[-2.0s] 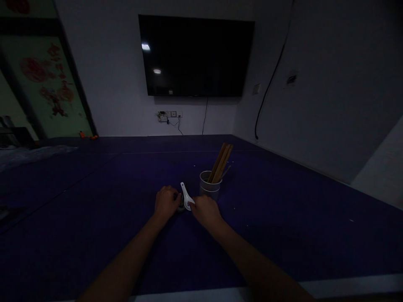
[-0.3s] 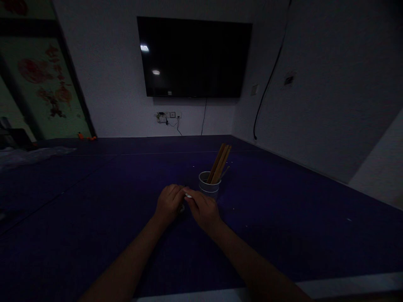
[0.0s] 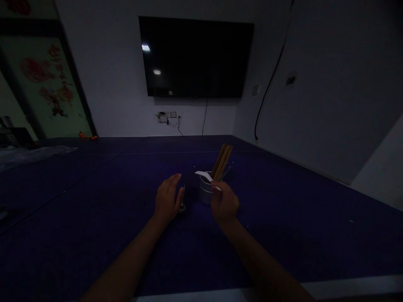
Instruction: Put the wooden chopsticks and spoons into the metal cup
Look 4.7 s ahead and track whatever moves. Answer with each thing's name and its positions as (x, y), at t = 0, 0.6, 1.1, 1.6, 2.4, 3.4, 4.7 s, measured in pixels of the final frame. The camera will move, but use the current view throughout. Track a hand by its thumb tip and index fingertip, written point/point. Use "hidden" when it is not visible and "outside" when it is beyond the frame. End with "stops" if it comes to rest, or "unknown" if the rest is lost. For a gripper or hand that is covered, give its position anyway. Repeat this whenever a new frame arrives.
white ceramic spoon: (207, 178) (215, 178) (219, 180) (218, 182) hidden (217, 182) (217, 182)
metal spoon: (183, 204) (183, 204) (183, 204) (183, 204) (183, 204) (186, 192) (196, 180)
left hand: (181, 190)/(181, 176) (179, 188)/(178, 176) (179, 188)/(179, 178) (179, 188)/(179, 183) (181, 192)/(184, 195) (185, 202)/(185, 207) (189, 192)/(182, 199)
right hand: (213, 186)/(206, 186) (220, 176)/(217, 177) (217, 180)/(213, 182) (215, 183)/(213, 183) (218, 180)/(216, 177) (187, 204)/(186, 207) (194, 188)/(193, 182)

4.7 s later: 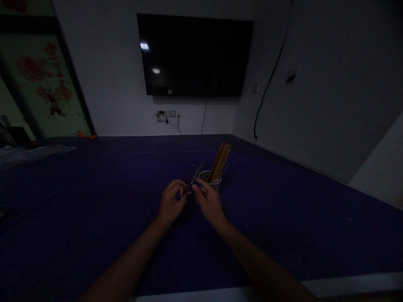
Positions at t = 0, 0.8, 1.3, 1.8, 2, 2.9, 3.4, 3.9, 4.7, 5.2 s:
metal spoon: (194, 180) (193, 190) (192, 192) (190, 197) (190, 196) (218, 171) (210, 175) (209, 175) stops
left hand: (187, 192)/(181, 199) (192, 190)/(191, 198) (192, 191)/(193, 196) (192, 192)/(191, 202) (192, 192)/(191, 202) (180, 183)/(183, 189) stops
right hand: (193, 187)/(192, 181) (194, 187)/(197, 188) (197, 183)/(193, 185) (195, 185)/(191, 187) (196, 185)/(192, 187) (221, 173)/(216, 171) (208, 178)/(202, 178) (206, 181)/(205, 182) (230, 173)/(233, 161) (203, 195)/(209, 177)

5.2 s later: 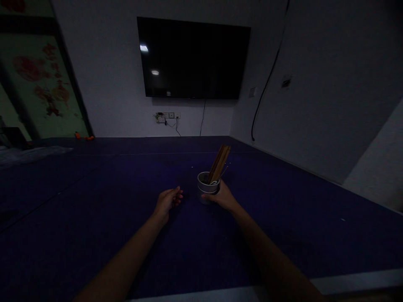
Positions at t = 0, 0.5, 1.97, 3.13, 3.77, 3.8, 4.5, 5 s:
white ceramic spoon: (213, 183) (246, 174) (250, 174) stops
metal spoon: (207, 179) (242, 171) (245, 169) stops
metal cup: (208, 188) (246, 180) stops
bunch of wooden chopsticks: (219, 164) (266, 161) stops
left hand: (181, 187)/(182, 192) (180, 188)/(181, 193) (178, 179)/(197, 183) unknown
right hand: (203, 196)/(209, 178) (234, 179)/(250, 173) (176, 204)/(175, 186) (176, 211)/(186, 200) (172, 222)/(174, 189) (171, 225)/(174, 190) (179, 216)/(174, 194) (184, 211)/(174, 187)

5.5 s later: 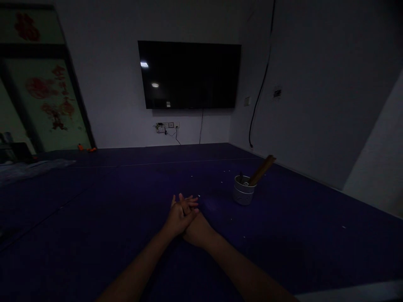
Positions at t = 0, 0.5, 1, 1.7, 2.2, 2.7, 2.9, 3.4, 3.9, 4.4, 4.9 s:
white ceramic spoon: (246, 184) (246, 184) (246, 184) (246, 184) (246, 184) (246, 184) (246, 184) (246, 184) (220, 187) (190, 192) (185, 195)
metal cup: (244, 190) (244, 190) (244, 190) (244, 190) (244, 190) (244, 190) (244, 190) (244, 190) (217, 194) (187, 199) (183, 202)
bunch of wooden chopsticks: (262, 170) (262, 170) (262, 170) (262, 170) (262, 170) (262, 170) (262, 170) (262, 170) (230, 172) (195, 173) (189, 175)
left hand: (198, 211)/(200, 206) (195, 208)/(178, 185) (199, 209)/(198, 196) (201, 214)/(202, 203) (200, 214)/(197, 203) (197, 209)/(198, 200) (178, 196)/(177, 185) (169, 198)/(169, 208) (169, 199)/(169, 208) (189, 205)/(178, 186) (190, 206)/(179, 189)
right hand: (179, 225)/(171, 203) (179, 223)/(172, 201) (179, 221)/(168, 207) (178, 223)/(169, 206) (176, 225)/(161, 213) (177, 223)/(167, 210) (199, 196)/(195, 188) (229, 184)/(267, 186) unknown

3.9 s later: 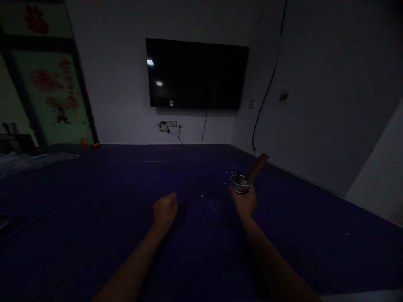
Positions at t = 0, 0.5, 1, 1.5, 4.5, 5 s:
white ceramic spoon: (225, 188) (196, 191) (191, 194) (188, 195) hidden (133, 217)
metal cup: (221, 195) (193, 197) (188, 200) stops
bunch of wooden chopsticks: (237, 173) (201, 172) (195, 174) (191, 174) hidden (146, 194)
thin-handled metal spoon: hidden (207, 180) (201, 184) (197, 183) hidden hidden
left hand: (174, 197)/(174, 206) (194, 204)/(183, 185) (196, 205)/(184, 187) (187, 196)/(180, 179) unknown

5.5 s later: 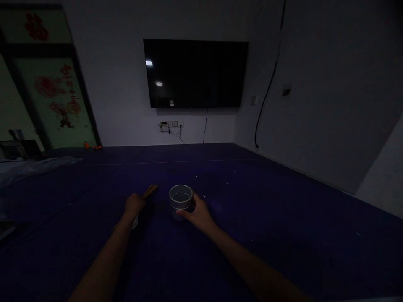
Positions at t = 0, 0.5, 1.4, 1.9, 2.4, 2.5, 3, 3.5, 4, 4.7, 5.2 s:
metal cup: (181, 201) (159, 191) stops
bunch of wooden chopsticks: (143, 198) (136, 197) (137, 204) (137, 204) (137, 204) (137, 204) (139, 203) (136, 204) (139, 200) stops
thin-handled metal spoon: hidden hidden hidden hidden hidden hidden hidden hidden (122, 200) (142, 211) (144, 212)
left hand: (147, 203)/(145, 204) (140, 203)/(137, 207) (136, 202)/(135, 206) unknown
right hand: (177, 212)/(183, 191) (152, 196)/(161, 182) (176, 217)/(179, 197) (193, 210)/(191, 203) (190, 213)/(189, 206) (190, 212)/(188, 207) (190, 213)/(188, 207) (190, 213)/(188, 208) stops

